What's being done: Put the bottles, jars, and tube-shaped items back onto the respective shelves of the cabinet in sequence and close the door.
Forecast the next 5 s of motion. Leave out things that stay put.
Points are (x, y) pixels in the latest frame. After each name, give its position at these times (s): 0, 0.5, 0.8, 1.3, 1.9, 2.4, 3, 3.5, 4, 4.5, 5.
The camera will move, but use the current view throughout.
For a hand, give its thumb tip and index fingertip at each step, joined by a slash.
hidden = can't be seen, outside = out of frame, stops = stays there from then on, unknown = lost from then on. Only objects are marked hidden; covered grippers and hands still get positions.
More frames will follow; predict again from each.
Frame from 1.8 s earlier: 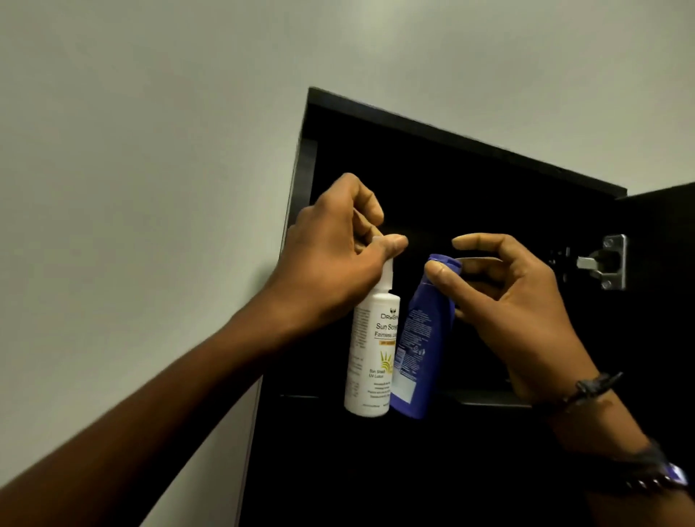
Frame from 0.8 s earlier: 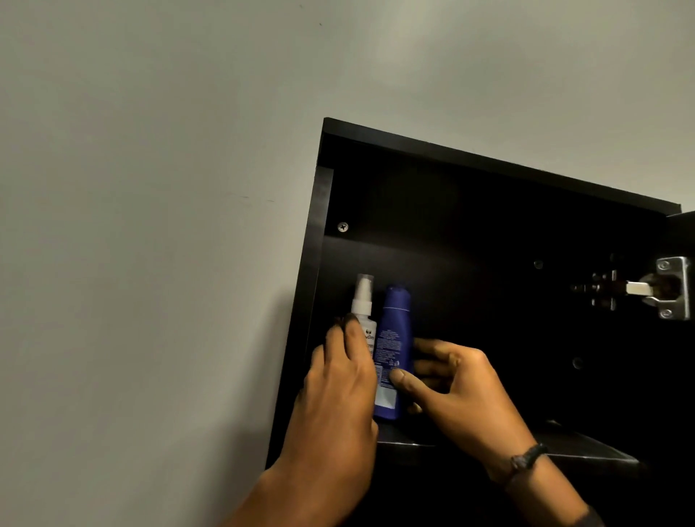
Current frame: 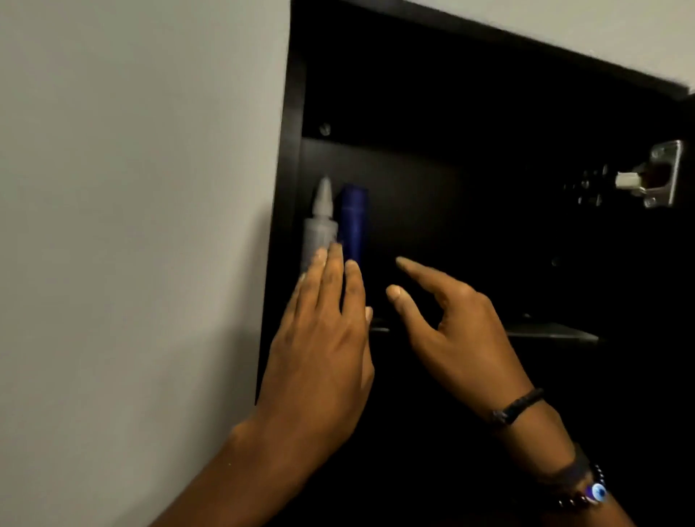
left hand: (361, 315)/(350, 263) outside outside outside outside outside outside outside outside outside outside
right hand: (388, 290)/(393, 254) outside outside outside outside outside outside outside outside outside outside

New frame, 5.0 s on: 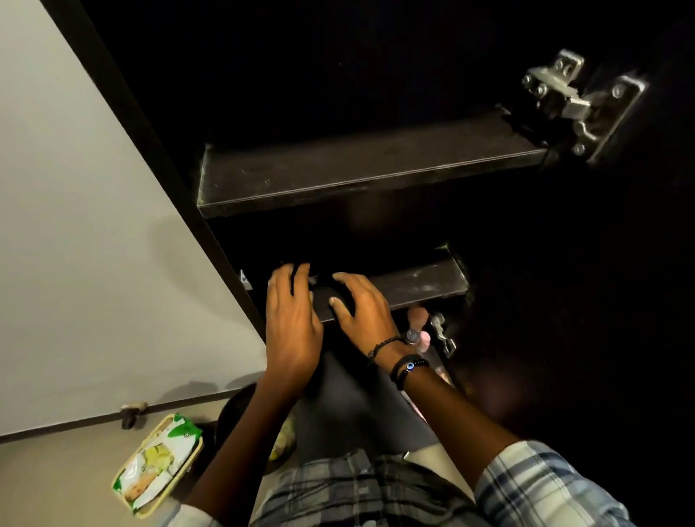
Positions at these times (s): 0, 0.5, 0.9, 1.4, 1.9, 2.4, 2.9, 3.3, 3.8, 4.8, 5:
dark bottle with white label: (413, 338) (413, 338) (411, 339) (409, 341) (377, 340) (307, 207) (254, 99) (244, 113) (244, 112) (240, 123) (240, 123)
small pink bottle: (424, 341) (424, 341) (424, 341) (419, 336) (413, 328) (348, 191) (299, 86) (285, 99) (284, 101) (277, 113) (277, 113)
left hand: (306, 301)/(303, 267) (391, 367)/(395, 344) (410, 356)/(414, 327) (408, 340)/(411, 331) (393, 345)/(384, 324) (326, 222)/(299, 155) (261, 82)/(227, 29) (254, 115)/(191, 39) (251, 107)/(197, 42) (403, 374)/(406, 349) (412, 366)/(415, 336)
right hand: (335, 298)/(335, 275) (428, 363)/(433, 331) (424, 359)/(425, 330) (419, 346)/(419, 326) (409, 327)/(415, 316) (349, 197)/(379, 142) (294, 55)/outside (279, 110)/(286, 58) (273, 107)/(284, 73) (424, 407)/(441, 365) (428, 410)/(441, 369)

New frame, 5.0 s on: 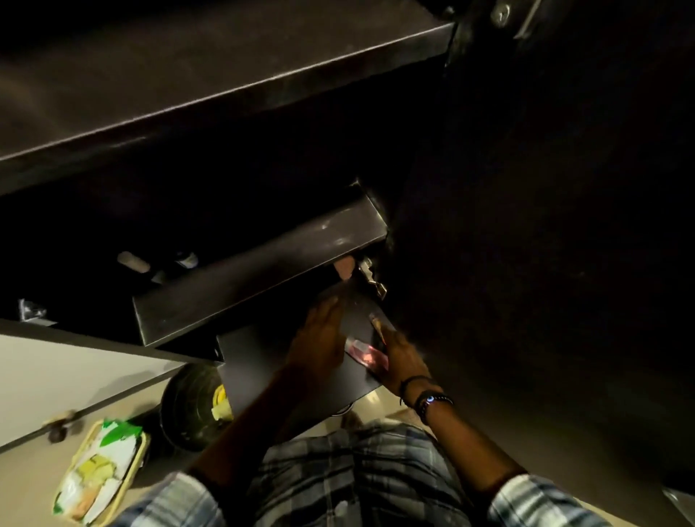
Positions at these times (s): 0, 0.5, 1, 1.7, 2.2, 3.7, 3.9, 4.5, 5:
pink tube with white cap: (367, 354) (367, 353) (335, 348) (228, 258) (233, 260) stops
lip balm stick with orange cap: (377, 324) (381, 326) (373, 313) (281, 214) (284, 199) stops
peach oval bottle: (344, 267) (344, 267) (344, 267) (344, 267) (344, 267) (344, 267) (344, 267) (331, 278) (233, 340)
left hand: (343, 330)/(342, 295) (351, 347)/(354, 331) (315, 371)/(307, 362) (205, 279)/(202, 271) (207, 281)/(183, 264) (301, 317)/(289, 295) (312, 335)/(300, 305) (288, 360)/(280, 331) (244, 370)/(241, 334)
right hand: (369, 365)/(377, 319) (389, 352)/(377, 336) (368, 313)/(371, 311) (274, 214)/(285, 223) (278, 210)/(301, 223) (339, 300)/(353, 289) (345, 300)/(357, 276) (336, 285)/(334, 284) (227, 343)/(226, 316)

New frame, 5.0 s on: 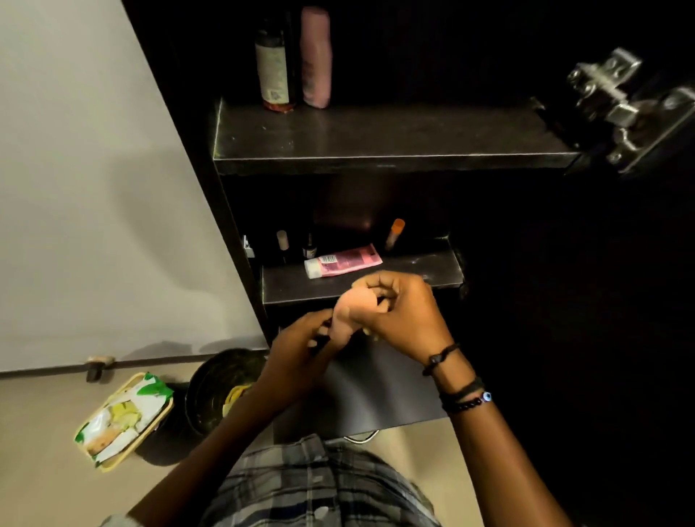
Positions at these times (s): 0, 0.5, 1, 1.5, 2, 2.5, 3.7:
peach oval bottle: (352, 311) (417, 61) (373, 50) stops
black cabinet door: (608, 315) (608, 315) (608, 315) (608, 315) (608, 315) outside (469, 235)
left hand: (347, 338)/(345, 315) (313, 195)/(301, 128) (270, 171)/(258, 90) (315, 245)/(318, 178) (458, 516)/(476, 452) outside (166, 427)/(186, 397)
right hand: (348, 312)/(354, 293) (390, 73)/(411, 59) (350, 55)/(382, 34) (403, 170)/(473, 132) outside outside (264, 438)/(278, 464)

